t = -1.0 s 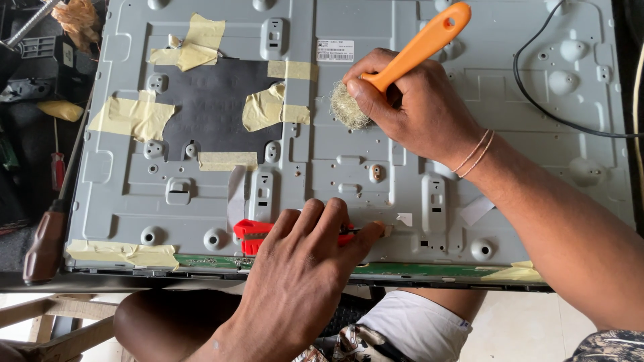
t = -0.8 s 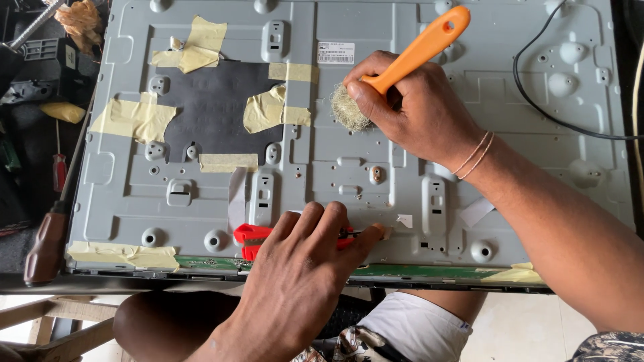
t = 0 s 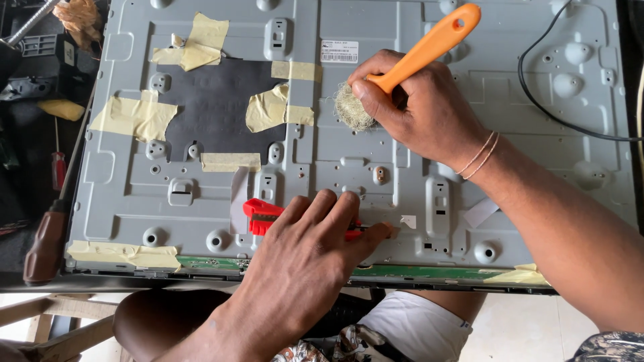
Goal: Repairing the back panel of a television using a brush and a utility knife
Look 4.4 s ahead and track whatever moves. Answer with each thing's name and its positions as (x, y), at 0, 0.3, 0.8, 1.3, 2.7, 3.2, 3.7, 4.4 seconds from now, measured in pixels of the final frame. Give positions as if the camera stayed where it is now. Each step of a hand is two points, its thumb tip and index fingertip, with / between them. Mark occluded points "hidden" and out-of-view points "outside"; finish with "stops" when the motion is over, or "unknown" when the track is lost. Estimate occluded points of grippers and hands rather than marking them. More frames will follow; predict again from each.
red utility knife: (277, 218) (279, 213) (278, 218) (280, 217) (280, 234) (279, 239) (280, 226) (279, 239)
left hand: (359, 245)/(377, 225) (365, 244)/(381, 220) (364, 252)/(383, 224) (365, 246)/(389, 218) (365, 259)/(388, 236) (363, 252)/(388, 226) (365, 242)/(391, 216) (360, 253)/(391, 225)

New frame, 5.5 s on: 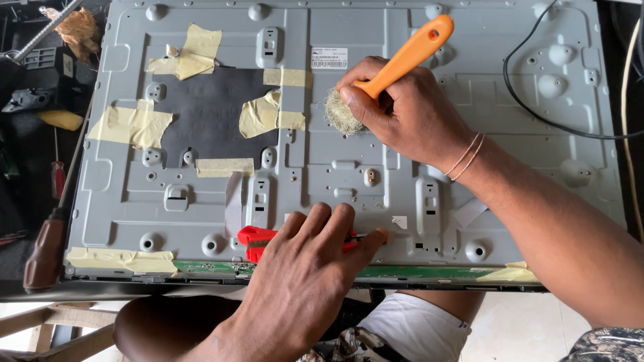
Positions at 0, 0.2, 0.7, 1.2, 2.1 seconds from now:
red utility knife: (271, 241) (267, 237) (266, 243) (262, 246) (253, 241)
left hand: (355, 260)/(379, 230) (353, 253)/(376, 221) (345, 257)/(374, 227) (341, 257)/(371, 224) (311, 252)/(359, 215)

